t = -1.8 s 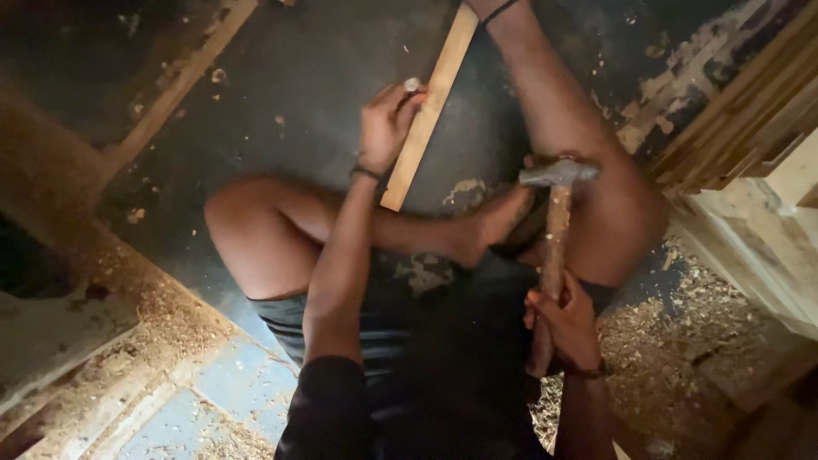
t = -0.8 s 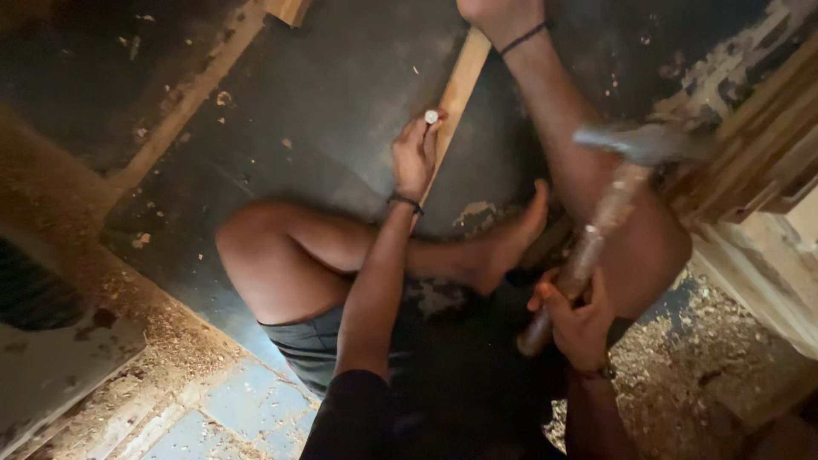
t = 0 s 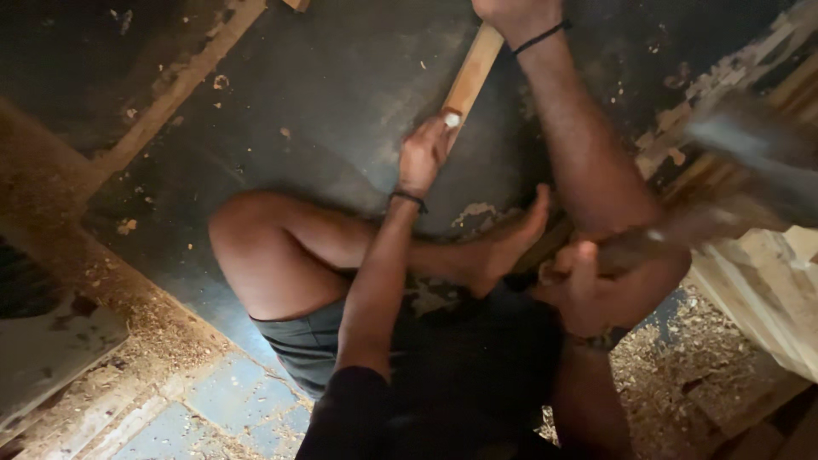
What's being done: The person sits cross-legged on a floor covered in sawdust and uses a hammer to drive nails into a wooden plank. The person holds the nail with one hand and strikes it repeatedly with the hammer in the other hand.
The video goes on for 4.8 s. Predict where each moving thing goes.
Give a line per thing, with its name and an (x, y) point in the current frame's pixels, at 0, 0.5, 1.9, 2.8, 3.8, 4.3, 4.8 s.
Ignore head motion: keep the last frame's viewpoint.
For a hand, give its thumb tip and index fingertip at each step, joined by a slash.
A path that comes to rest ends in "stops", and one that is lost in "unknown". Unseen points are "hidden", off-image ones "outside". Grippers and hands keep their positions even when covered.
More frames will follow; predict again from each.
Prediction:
ball-peen hammer with wooden handle: (684, 227) (682, 193) (637, 177) (552, 187) (541, 179) (565, 201) (605, 186)
chisel with round metal head: (449, 125) (448, 122) (449, 119) (448, 124) (468, 130) (425, 127) (432, 123)
left hand: (450, 123)/(452, 112) (448, 123)/(453, 112) (454, 124)/(458, 114) (453, 129)/(454, 119) (463, 138)/(468, 120) (431, 126)/(434, 118) (436, 125)/(441, 117)
right hand: (589, 240)/(610, 232) (580, 235)/(611, 220) (565, 236)/(585, 229) (526, 239)/(550, 237) (539, 238)/(560, 225) (537, 251)/(557, 255) (548, 236)/(567, 225)

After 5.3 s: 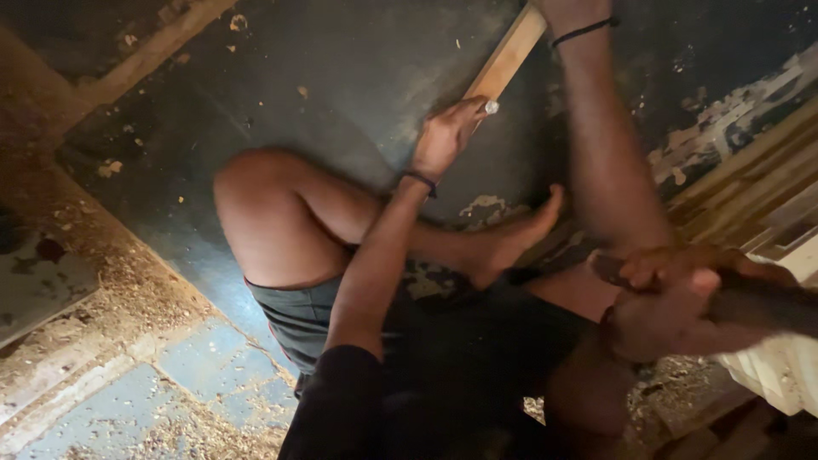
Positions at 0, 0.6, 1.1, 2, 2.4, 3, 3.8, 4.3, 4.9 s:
ball-peen hammer with wooden handle: (754, 302) (618, 205) (752, 308) (684, 233) (736, 297) (569, 205) (655, 223) (667, 236) (665, 229)
chisel with round metal head: (484, 111) (460, 105) (480, 104) (472, 110) (484, 115) (466, 113) (489, 120) (467, 113) (482, 115)
left hand: (483, 116)/(482, 100) (463, 105)/(468, 94) (476, 110)/(482, 96) (473, 115)/(480, 103) (480, 117)/(483, 104) (468, 117)/(468, 110) (477, 126)/(487, 113) (469, 119)/(471, 111) (470, 121)/(477, 104)
right hand: (687, 270)/(767, 266) (553, 246)/(570, 236) (685, 277)/(723, 266) (588, 262)/(636, 249) (666, 277)/(680, 263) (540, 251)/(560, 249) (570, 243)/(617, 233) (570, 266)/(586, 255) (551, 228)/(576, 215)

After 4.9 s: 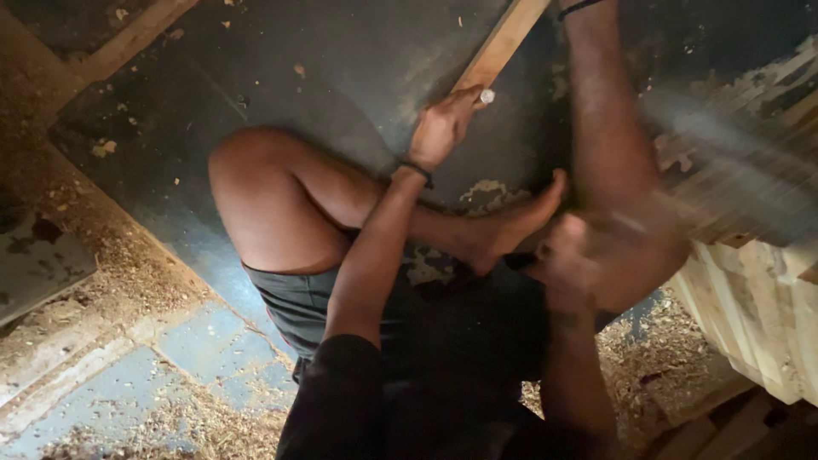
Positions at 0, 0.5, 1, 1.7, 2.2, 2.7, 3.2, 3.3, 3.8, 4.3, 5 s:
ball-peen hammer with wooden handle: (665, 211) (649, 194) (747, 295) (708, 220) (739, 274) (546, 171) (519, 190) (507, 200) (494, 203) (499, 208) (500, 210)
chisel with round metal head: (482, 101) (454, 92) (469, 96) (456, 95) (474, 92) (467, 86) (429, 106) (423, 117) (457, 161) (448, 152) (443, 118)
left hand: (471, 107)/(477, 89) (461, 98)/(463, 89) (469, 99)/(469, 85) (461, 97)/(467, 87) (473, 95)/(474, 81) (472, 93)/(469, 83) (445, 109)/(448, 101) (442, 120)/(442, 111) (472, 171)/(470, 159) (460, 162)/(453, 146) (447, 123)/(448, 114)
right hand: (551, 212)/(577, 199) (563, 236)/(577, 228) (697, 271)/(723, 249) (605, 231)/(630, 221) (645, 231)/(655, 216) (523, 218)/(551, 207) (505, 218)/(508, 220) (495, 216)/(498, 219) (477, 221)/(484, 226) (493, 219)/(490, 217) (485, 222)/(489, 212)

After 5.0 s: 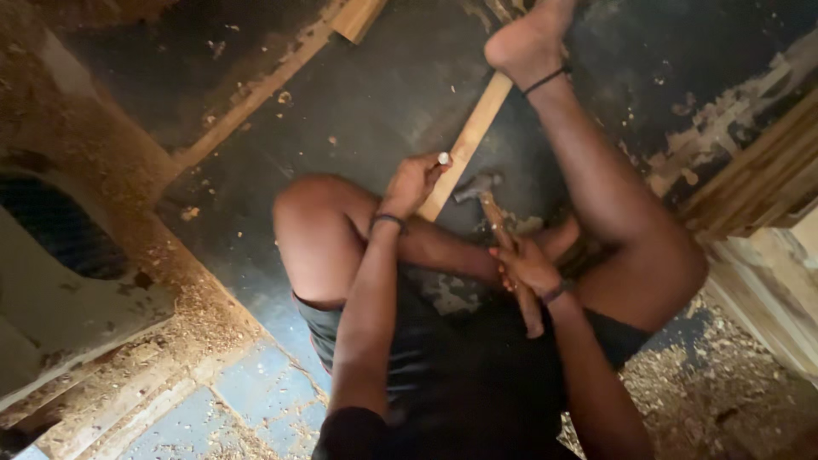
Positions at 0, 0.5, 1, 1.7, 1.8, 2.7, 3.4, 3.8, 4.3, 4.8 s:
ball-peen hammer with wooden handle: (504, 239) (511, 227) (561, 213) (510, 212) (525, 209) (511, 203) (675, 281) (545, 209) (546, 210) (676, 258)
chisel with round metal head: (441, 162) (449, 157) (455, 161) (451, 153) (455, 156) (459, 160) (459, 162) (463, 159) (458, 159) (463, 164)
left hand: (445, 166)/(445, 160) (451, 161)/(454, 154) (455, 162)/(458, 153) (455, 159)/(457, 147) (453, 159)/(458, 148) (451, 162)/(458, 154) (458, 164)/(461, 158) stops
right hand: (491, 250)/(494, 243) (495, 250)/(503, 241) (521, 243)/(556, 220) (497, 239)/(513, 225) (506, 240)/(519, 232) (508, 232)/(523, 218) (589, 262)/(633, 237) (517, 228)/(545, 212) (522, 239)/(536, 233) (601, 248)/(636, 229)

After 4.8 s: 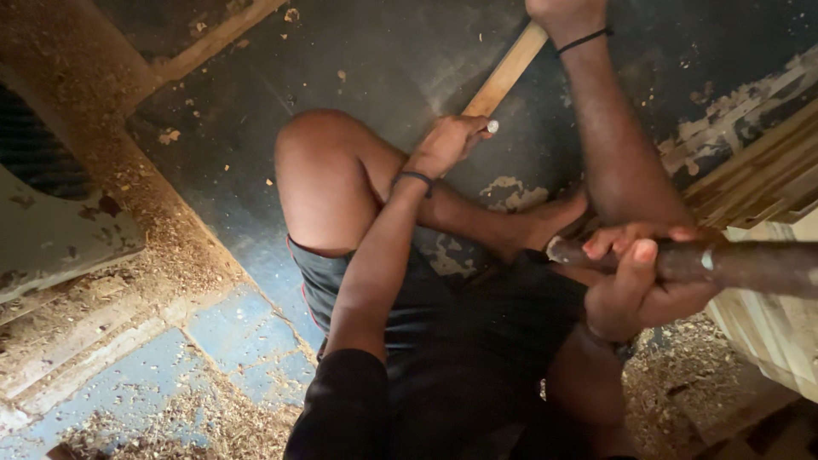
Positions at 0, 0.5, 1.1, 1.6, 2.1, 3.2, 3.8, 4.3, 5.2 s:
ball-peen hammer with wooden handle: (729, 264) (544, 186) (739, 299) (536, 181) (638, 203) (639, 196) (547, 173) (542, 201) (517, 179)
chisel with round metal head: (488, 129) (487, 129) (486, 135) (488, 135) (482, 129) (477, 123) (477, 127) (468, 124) (464, 127)
left hand: (483, 135)/(490, 125) (483, 128)/(485, 139) (481, 139)/(487, 132) (482, 130)/(481, 141) (478, 131)/(484, 123) (477, 126)/(478, 117) (476, 129)/(478, 120) (471, 125)/(468, 122) (469, 130)/(466, 123)
right hand: (646, 244)/(687, 228) (526, 214)/(540, 206) (662, 263)/(702, 248) (522, 212)/(541, 206) (573, 236)/(591, 222) (579, 227)/(597, 213) (536, 210)/(559, 201) (518, 228)/(525, 229) (505, 207)/(524, 200)

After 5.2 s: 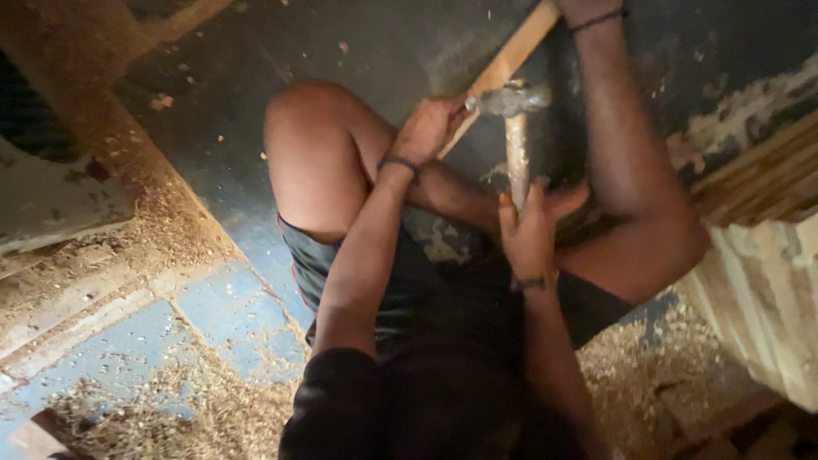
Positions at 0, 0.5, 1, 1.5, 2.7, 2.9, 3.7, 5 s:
ball-peen hammer with wooden handle: (518, 164) (527, 184) (561, 176) (742, 280) (744, 258) (637, 192) (630, 188) (694, 213)
left hand: (471, 111)/(469, 104) (468, 111)/(469, 105) (471, 109)/(468, 105) (477, 116)/(474, 110) (480, 119)/(476, 110) (482, 120)/(476, 113) (478, 128)/(474, 120) (480, 123)/(477, 114)
right hand: (505, 192)/(524, 186) (513, 210)/(520, 207) (535, 203)/(540, 198) (663, 246)/(668, 240) (657, 234)/(679, 222) (575, 207)/(614, 189) (578, 221)/(605, 203) (620, 223)/(647, 208)

